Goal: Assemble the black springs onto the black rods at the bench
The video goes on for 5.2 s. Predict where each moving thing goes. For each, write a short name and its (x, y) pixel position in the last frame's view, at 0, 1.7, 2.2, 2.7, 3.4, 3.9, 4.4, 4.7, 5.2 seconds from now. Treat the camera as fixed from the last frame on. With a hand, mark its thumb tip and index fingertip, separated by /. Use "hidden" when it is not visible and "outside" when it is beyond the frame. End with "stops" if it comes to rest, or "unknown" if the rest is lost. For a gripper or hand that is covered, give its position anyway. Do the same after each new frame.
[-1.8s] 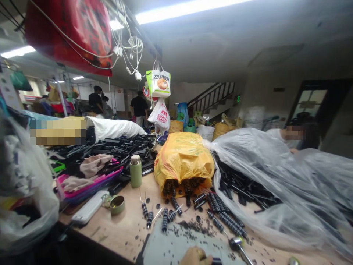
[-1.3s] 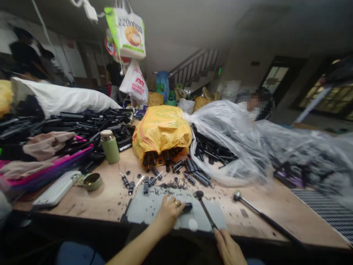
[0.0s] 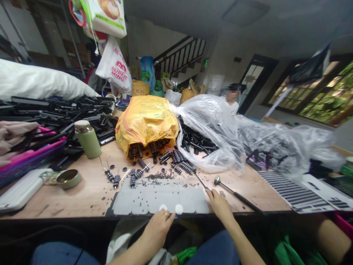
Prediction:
small hammer with black grip: (205, 187) hidden hidden (207, 198) stops

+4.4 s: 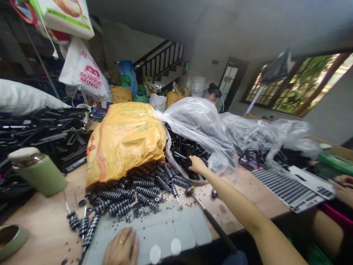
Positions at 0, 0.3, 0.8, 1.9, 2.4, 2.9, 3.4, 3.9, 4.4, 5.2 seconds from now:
black ribbed spring: hidden hidden hidden hidden hidden hidden hidden (152, 213) (155, 262) (171, 237)
black plastic rod: hidden hidden (169, 220) (194, 234) (191, 239) (202, 244) (196, 238) (182, 229) (162, 253) (174, 231)
left hand: (135, 242)/(136, 232) (137, 241)/(138, 229) (168, 220)/(168, 224) unknown
right hand: (189, 166)/(188, 159) (191, 170)/(187, 160) (169, 230)/(162, 209) (187, 257)/(194, 212) (183, 264)/(191, 218) (195, 262)/(202, 222) (188, 255)/(196, 216) (177, 259)/(185, 207) outside/(165, 221) (172, 250)/(178, 216)

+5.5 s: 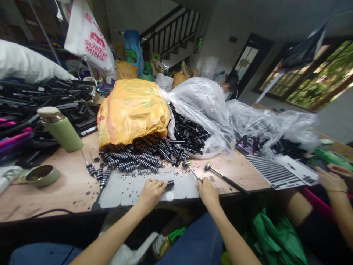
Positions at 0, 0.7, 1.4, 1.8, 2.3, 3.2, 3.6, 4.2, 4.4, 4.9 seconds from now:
small hammer with black grip: (199, 180) (169, 205) (206, 185) stops
black ribbed spring: hidden hidden hidden hidden hidden (149, 174) (149, 184) (140, 176) (146, 178) (151, 174)
black plastic rod: hidden hidden hidden (167, 183) (176, 189) (176, 186) (159, 182) (181, 177) stops
left hand: (160, 190)/(168, 183) (172, 199)/(174, 183) (152, 196)/(158, 188) (171, 188)/(169, 197) (156, 161)/(145, 158) (154, 172)/(157, 168) (152, 168)/(157, 166) (146, 175)/(147, 172) (151, 176)/(152, 170) (153, 176)/(155, 168)
right hand: (200, 181)/(202, 185) (171, 207)/(171, 214) (178, 164)/(174, 164) (165, 204)/(170, 172) (175, 200)/(178, 176) (175, 199)/(178, 172) (155, 200)/(163, 165) (159, 165)/(157, 164) (157, 169)/(156, 166) (159, 180)/(155, 174)

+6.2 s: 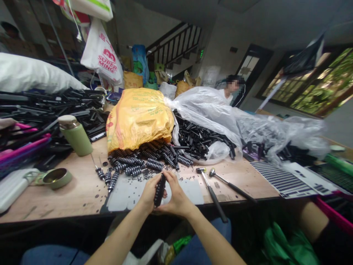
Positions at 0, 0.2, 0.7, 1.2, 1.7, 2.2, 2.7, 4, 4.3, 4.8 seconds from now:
small hammer with black grip: (211, 191) (211, 191) (211, 191) (202, 191) (193, 196) (166, 207) (201, 186) (203, 191) stops
black ribbed spring: (157, 192) (158, 192) (165, 189) (167, 190) (166, 188) (164, 187) hidden hidden hidden hidden
black plastic rod: (162, 189) (162, 189) (167, 187) (169, 188) (169, 186) hidden hidden hidden hidden hidden
black ribbed spring: hidden hidden hidden hidden hidden hidden hidden (154, 182) (157, 188) (160, 192)
left hand: (163, 175)/(166, 176) (164, 175)/(166, 175) (168, 189)/(170, 178) (163, 191)/(169, 186) (172, 200)/(171, 184) (171, 203)/(171, 184) (158, 172)/(160, 170) (157, 168)/(161, 167) (160, 172)/(164, 171) (164, 176)/(168, 176)
right hand: (156, 210)/(164, 171) (157, 208)/(164, 171) (161, 203)/(167, 177) (202, 192)/(201, 197) (193, 197)/(190, 205) (168, 208)/(168, 216) (202, 186)/(204, 191) (158, 204)/(165, 165) (154, 209)/(164, 167) (160, 205)/(165, 171)

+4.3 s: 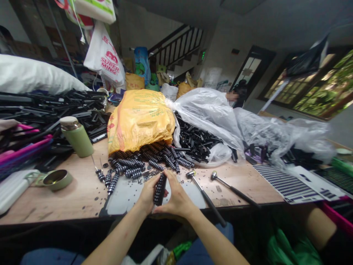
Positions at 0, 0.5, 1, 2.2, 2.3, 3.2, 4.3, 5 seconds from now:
small hammer with black grip: (205, 196) (205, 196) (205, 192) (204, 189) (203, 187) (208, 193) stops
black ribbed spring: (157, 191) (160, 196) (168, 193) hidden hidden hidden hidden hidden
black plastic rod: (162, 188) (164, 192) (170, 191) hidden hidden hidden hidden hidden
black ribbed spring: hidden hidden hidden hidden hidden hidden (145, 176) (156, 195)
black plastic rod: hidden hidden hidden hidden hidden (175, 186) (175, 191) (160, 191)
left hand: (161, 175)/(164, 174) (165, 179)/(168, 179) (164, 197)/(171, 191) (136, 169)/(144, 162) (136, 163)/(143, 159) (175, 180)/(171, 186) (145, 163)/(151, 163) (160, 176)/(163, 178)
right hand: (154, 214)/(164, 170) (160, 209)/(166, 175) (203, 191)/(205, 192) (205, 188)/(207, 194) (204, 182)/(204, 185) (180, 183)/(173, 177) (172, 203)/(178, 175) (155, 216)/(162, 173)

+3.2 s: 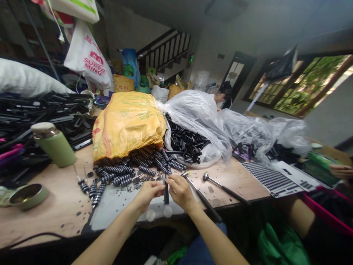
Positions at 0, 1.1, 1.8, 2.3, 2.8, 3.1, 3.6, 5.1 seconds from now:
small hammer with black grip: (201, 196) (201, 196) (201, 196) (201, 196) (194, 194) (186, 208) (168, 216) (209, 191)
black ribbed spring: hidden (134, 183) (145, 203) (156, 200) (160, 198) (158, 200) (150, 201) hidden
black plastic rod: (167, 191) (167, 196) (150, 199) (158, 197) (162, 195) (161, 197) hidden hidden
left hand: (166, 186)/(162, 192) (133, 169)/(140, 169) (150, 182)/(153, 184) (159, 200)/(161, 187) (154, 200)/(160, 194) (151, 203)/(162, 196) (169, 218)/(165, 196) unknown
right hand: (171, 188)/(164, 182) (164, 210)/(170, 179) (145, 227)/(151, 179) (153, 216)/(157, 186) (194, 196)/(194, 202) (187, 211)/(185, 221) (169, 217)/(165, 225) (151, 173)/(153, 171)

